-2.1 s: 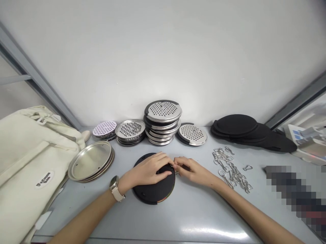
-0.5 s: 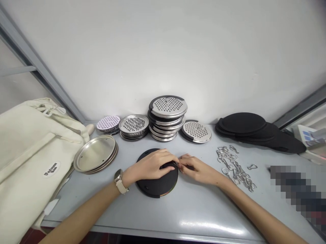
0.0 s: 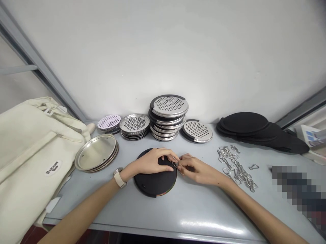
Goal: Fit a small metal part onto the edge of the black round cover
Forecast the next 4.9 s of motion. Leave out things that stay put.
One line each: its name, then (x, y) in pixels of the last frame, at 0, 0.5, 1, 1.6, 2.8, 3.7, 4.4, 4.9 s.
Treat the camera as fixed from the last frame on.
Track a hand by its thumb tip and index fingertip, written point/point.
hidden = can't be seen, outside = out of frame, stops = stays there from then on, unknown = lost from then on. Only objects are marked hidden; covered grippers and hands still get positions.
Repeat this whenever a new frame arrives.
left hand: (174, 170)/(180, 162) (173, 170)/(179, 163) (173, 170)/(179, 164) (172, 162)/(175, 162) (174, 171)/(175, 162) stops

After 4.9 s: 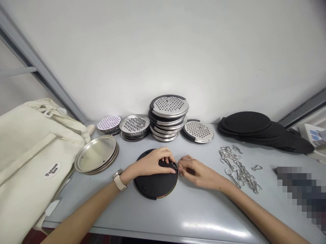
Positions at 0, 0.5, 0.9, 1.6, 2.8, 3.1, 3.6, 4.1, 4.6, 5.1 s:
small metal clip: (176, 167) (177, 168) (176, 166) (177, 167) (184, 177) (186, 179) (184, 185) (185, 185) (185, 186) (188, 185)
left hand: (175, 173)/(176, 165) (175, 172)/(178, 165) (175, 172)/(178, 165) (176, 172)/(178, 166) (184, 195)/(187, 177) (184, 194)/(189, 177) (184, 194)/(180, 183) (184, 194)/(182, 189) (184, 192)/(181, 186) (184, 193)/(183, 186)
right hand: (180, 170)/(187, 177) (182, 170)/(187, 178) (180, 172)/(189, 178) (178, 166)/(182, 171) (192, 181)/(188, 186) (191, 183)/(186, 176) (191, 188)/(188, 191) (190, 186)/(190, 192) (190, 189)/(188, 185) (193, 189)/(195, 197)

